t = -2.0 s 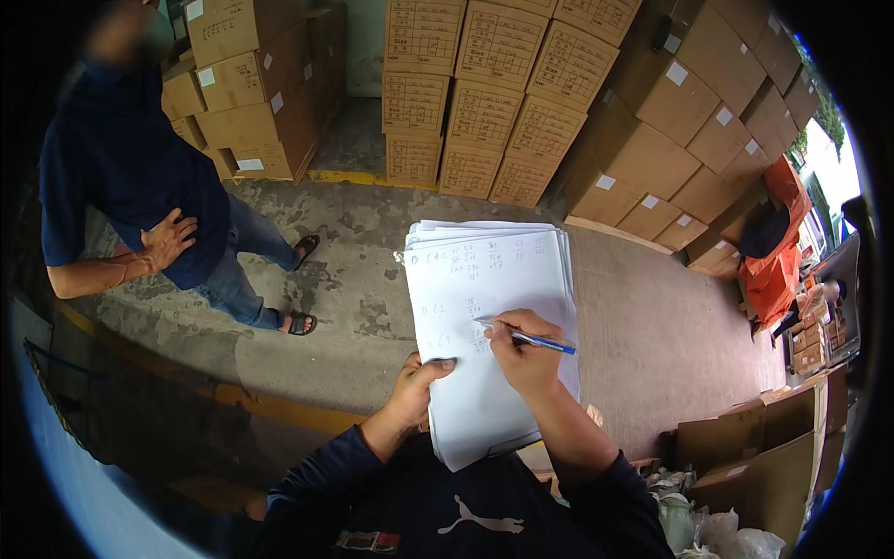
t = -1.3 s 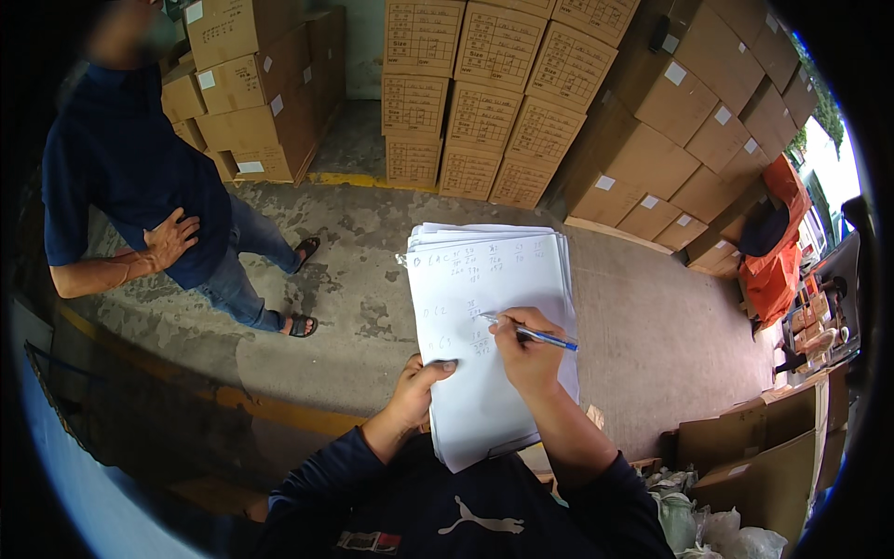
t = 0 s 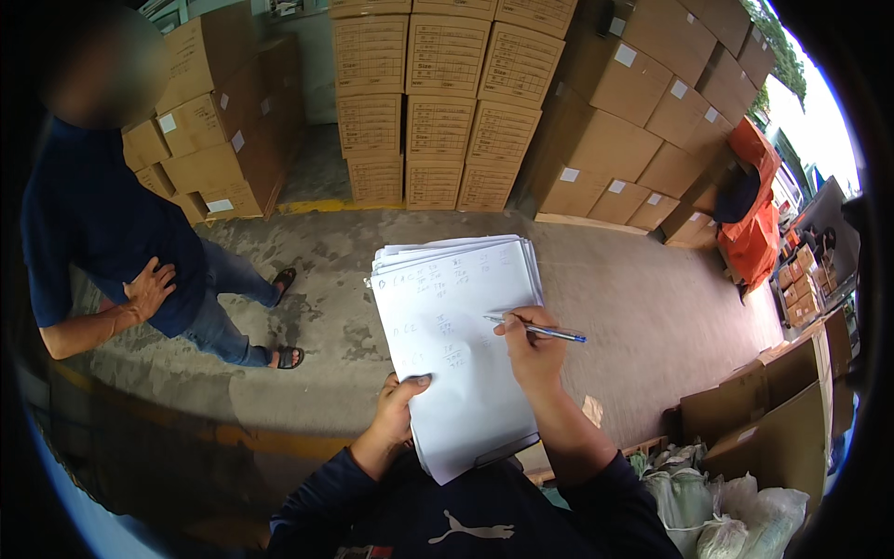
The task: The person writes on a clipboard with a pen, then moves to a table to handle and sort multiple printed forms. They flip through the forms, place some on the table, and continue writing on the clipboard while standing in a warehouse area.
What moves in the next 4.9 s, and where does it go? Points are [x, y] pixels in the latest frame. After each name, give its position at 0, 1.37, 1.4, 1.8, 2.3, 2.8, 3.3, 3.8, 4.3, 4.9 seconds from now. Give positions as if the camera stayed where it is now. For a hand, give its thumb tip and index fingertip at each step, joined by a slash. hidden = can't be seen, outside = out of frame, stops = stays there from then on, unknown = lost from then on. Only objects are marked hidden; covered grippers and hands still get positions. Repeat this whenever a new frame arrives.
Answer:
blue ballpoint pen: [538, 328] [544, 336] [544, 336] [543, 328] [551, 329] [544, 352] [532, 359] [533, 355] [538, 353] [545, 355]
right hand: [510, 318]/[508, 318] [516, 326]/[514, 325] [517, 326]/[515, 325] [517, 318]/[515, 318] [525, 317]/[523, 316] [514, 346]/[515, 346] [507, 350]/[505, 350] [502, 349]/[504, 347] [508, 344]/[511, 344] [520, 345]/[518, 348]

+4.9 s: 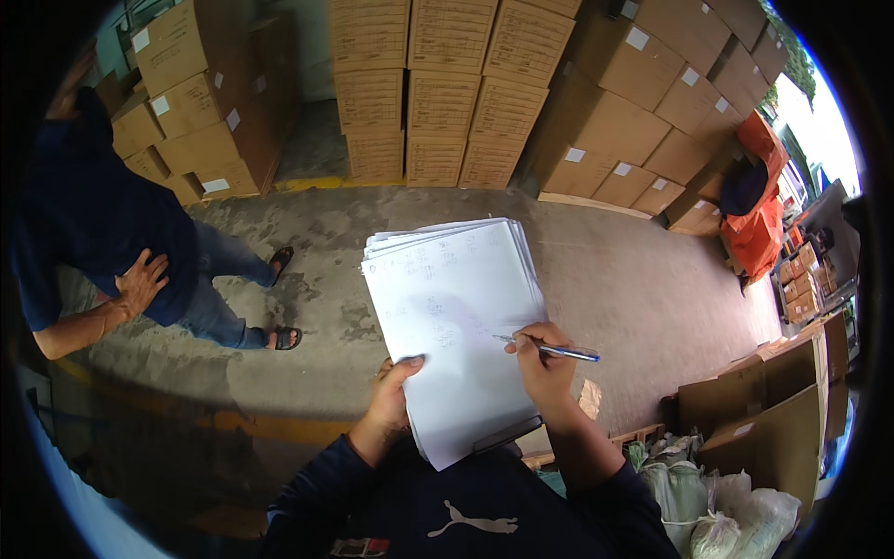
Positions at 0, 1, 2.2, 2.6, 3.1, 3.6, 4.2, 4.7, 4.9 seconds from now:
blue ballpoint pen: [548, 348] [542, 352] [543, 357] [544, 358] [545, 357] [558, 332] stops
right hand: [522, 337]/[519, 341] [519, 344]/[516, 343] [519, 350]/[517, 350] [520, 349]/[518, 347] [521, 347]/[518, 344] [533, 325]/[532, 322] stops

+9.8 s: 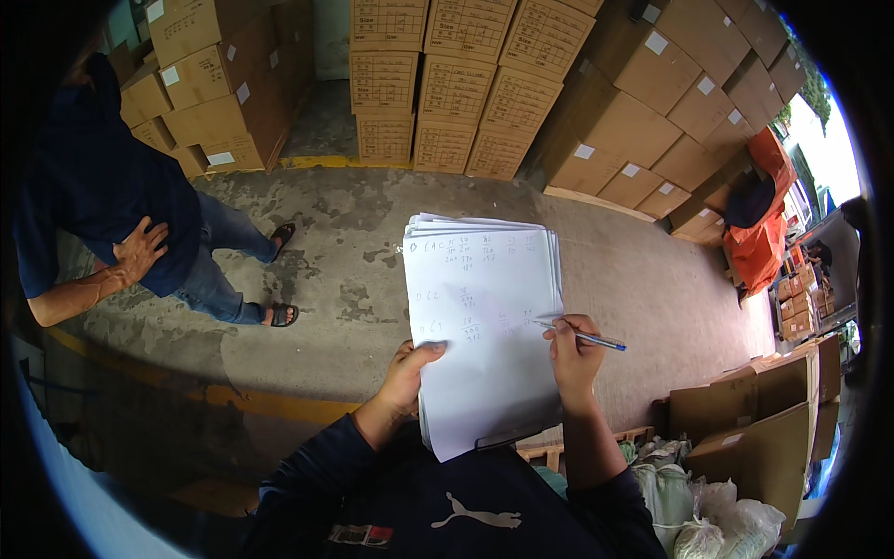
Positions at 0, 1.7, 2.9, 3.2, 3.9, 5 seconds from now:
blue ballpoint pen: [581, 335] [580, 332] [622, 316] [600, 308] [527, 321] [519, 326]
right hand: [561, 322]/[557, 324] [561, 321]/[557, 322] [604, 300]/[596, 300] [578, 291]/[569, 292] [496, 312]/[495, 314] [493, 319]/[493, 319]

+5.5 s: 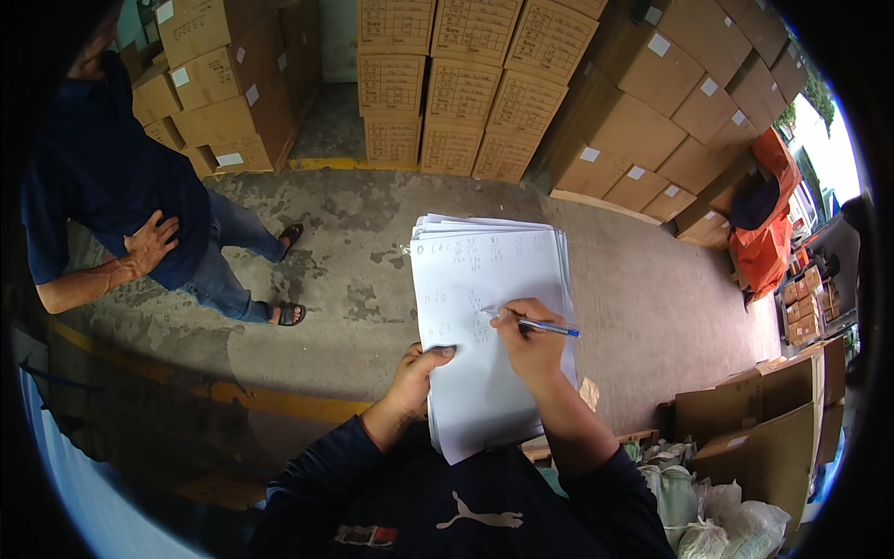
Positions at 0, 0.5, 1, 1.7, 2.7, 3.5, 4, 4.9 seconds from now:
blue ballpoint pen: [532, 323] [536, 318] [564, 311] [564, 318] [559, 320] [569, 317] [591, 333] [576, 341]
right hand: [503, 313]/[503, 313] [510, 312]/[510, 313] [539, 301]/[536, 304] [539, 306]/[535, 306] [535, 309]/[532, 310] [545, 305]/[542, 306] [567, 319]/[564, 320] [554, 334]/[552, 334]

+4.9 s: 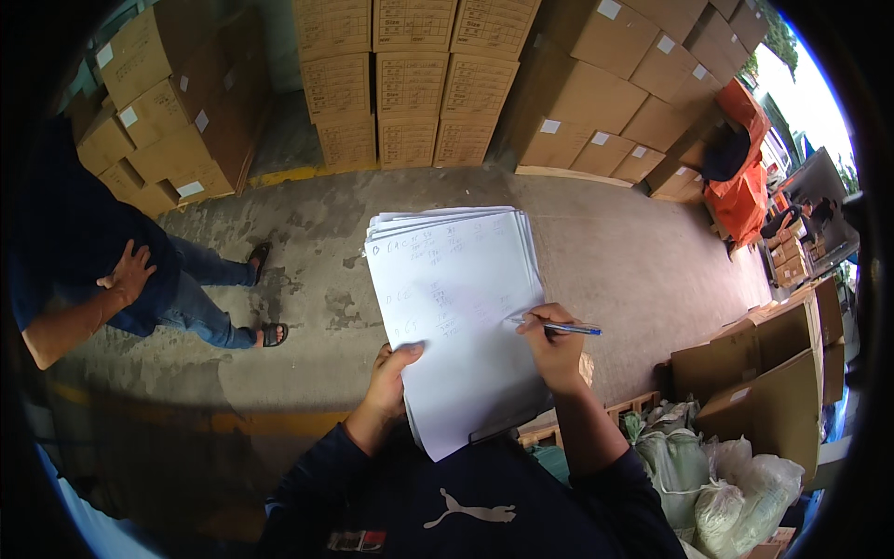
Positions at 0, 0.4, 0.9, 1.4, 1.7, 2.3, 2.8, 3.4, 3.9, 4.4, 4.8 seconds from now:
clipboard with stack of white papers: [460, 328] [453, 328] [452, 328] [450, 328] [449, 327] [446, 329] [443, 317] [457, 349] outside outside outside
blue ballpoint pen: [555, 324] [548, 326] [547, 327] [549, 327] [553, 326] [553, 324] [577, 288] [479, 392] [319, 516] outside outside
left hand: [417, 348]/[432, 338] [414, 349]/[425, 335] [412, 349]/[425, 336] [411, 350]/[426, 334] [409, 350]/[422, 332] [405, 351]/[421, 334] [402, 347]/[415, 330] [481, 428]/[444, 392] outside outside outside
right hand: [530, 320]/[528, 320] [526, 321]/[523, 322] [525, 321]/[522, 322] [525, 320]/[523, 322] [528, 319]/[525, 322] [530, 315]/[527, 318] [553, 273]/[549, 261] [407, 308]/[388, 312] [348, 552]/[324, 557] outside outside

